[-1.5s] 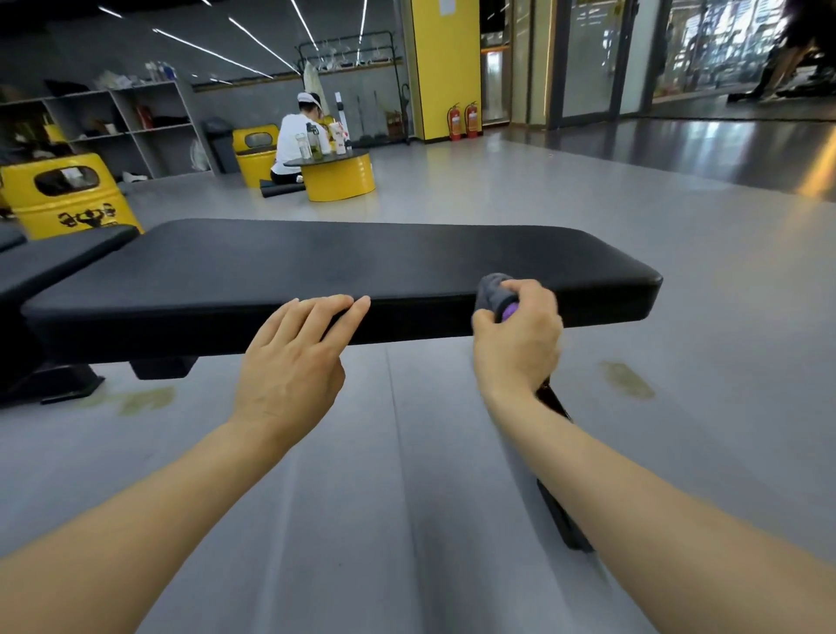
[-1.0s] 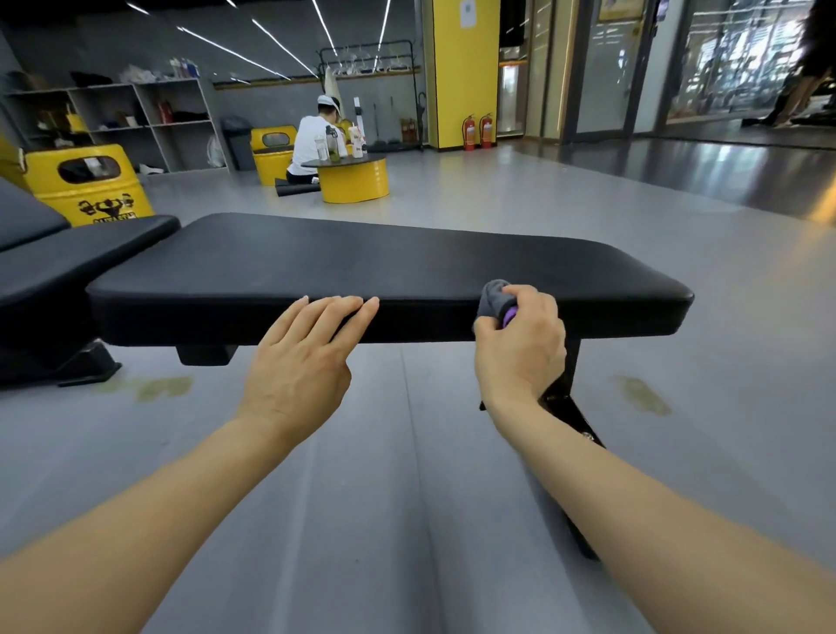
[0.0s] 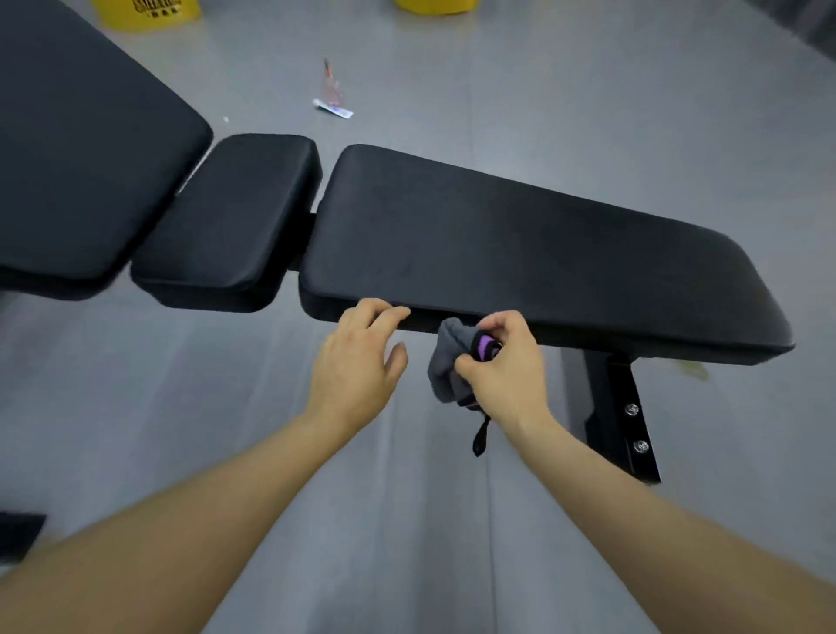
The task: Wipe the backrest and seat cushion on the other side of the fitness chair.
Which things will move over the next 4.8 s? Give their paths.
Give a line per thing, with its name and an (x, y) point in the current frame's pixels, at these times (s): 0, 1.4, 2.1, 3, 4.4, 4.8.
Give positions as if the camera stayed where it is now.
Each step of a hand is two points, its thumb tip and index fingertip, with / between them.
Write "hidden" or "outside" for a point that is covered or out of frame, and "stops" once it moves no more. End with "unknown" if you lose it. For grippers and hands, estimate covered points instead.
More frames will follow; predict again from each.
gray and purple cleaning cloth: (460, 361) outside outside outside outside outside
left hand: (400, 341)/(403, 307) outside outside outside outside outside
right hand: (467, 360)/(477, 330) outside outside outside outside outside

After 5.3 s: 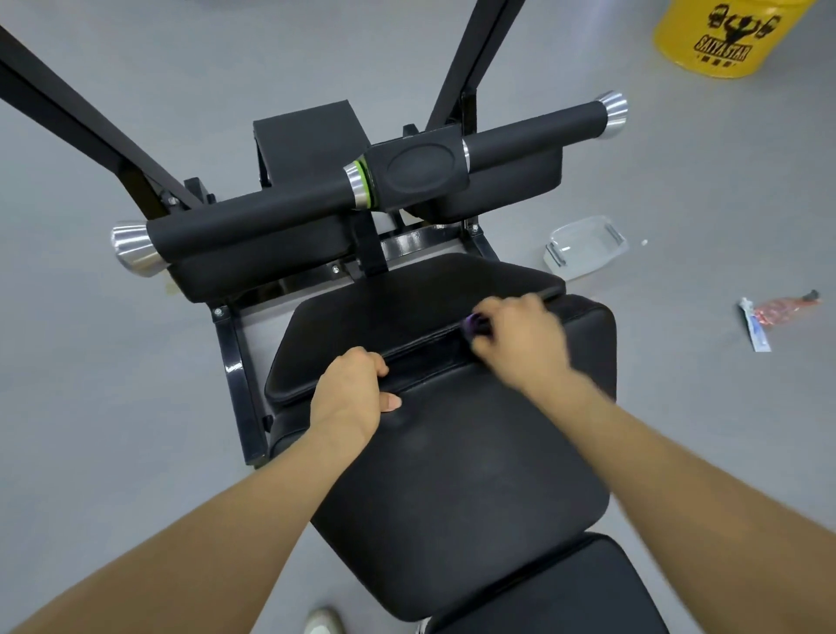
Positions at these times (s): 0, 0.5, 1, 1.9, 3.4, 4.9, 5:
gray and purple cleaning cloth: (475, 327) (500, 322) (557, 284) (520, 288) (368, 362) outside outside
left hand: (390, 399)/(382, 364) (391, 399)/(382, 362) (393, 393)/(385, 358) (391, 397)/(385, 361) (291, 442)/(284, 405) outside outside
right hand: (476, 329)/(480, 307) (505, 330)/(503, 301) (560, 290)/(569, 278) (517, 294)/(528, 274) (368, 368)/(365, 345) outside outside

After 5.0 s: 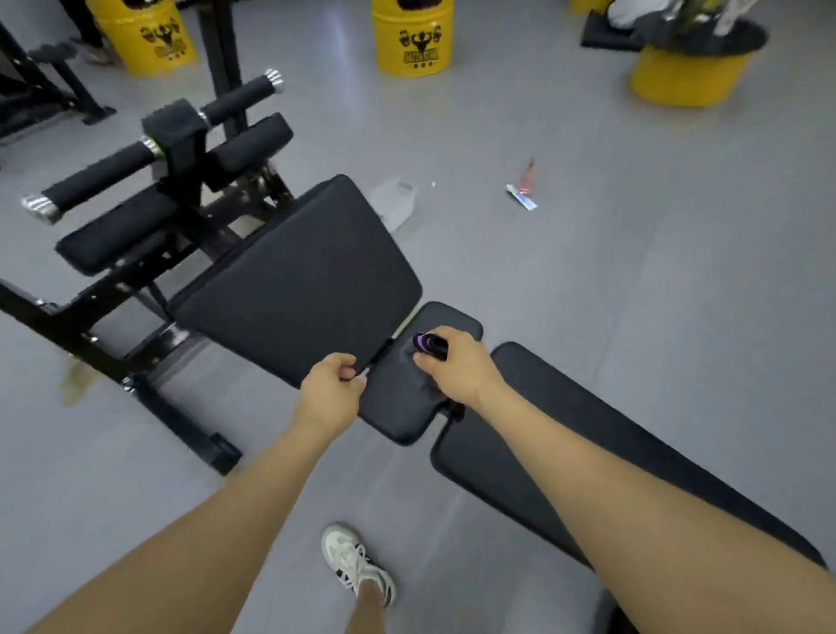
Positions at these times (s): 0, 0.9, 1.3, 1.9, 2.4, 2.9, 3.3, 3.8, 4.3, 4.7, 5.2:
gray and purple cleaning cloth: (423, 356) hidden hidden outside outside outside (659, 2) (506, 10) (414, 62) (372, 142) (366, 202)

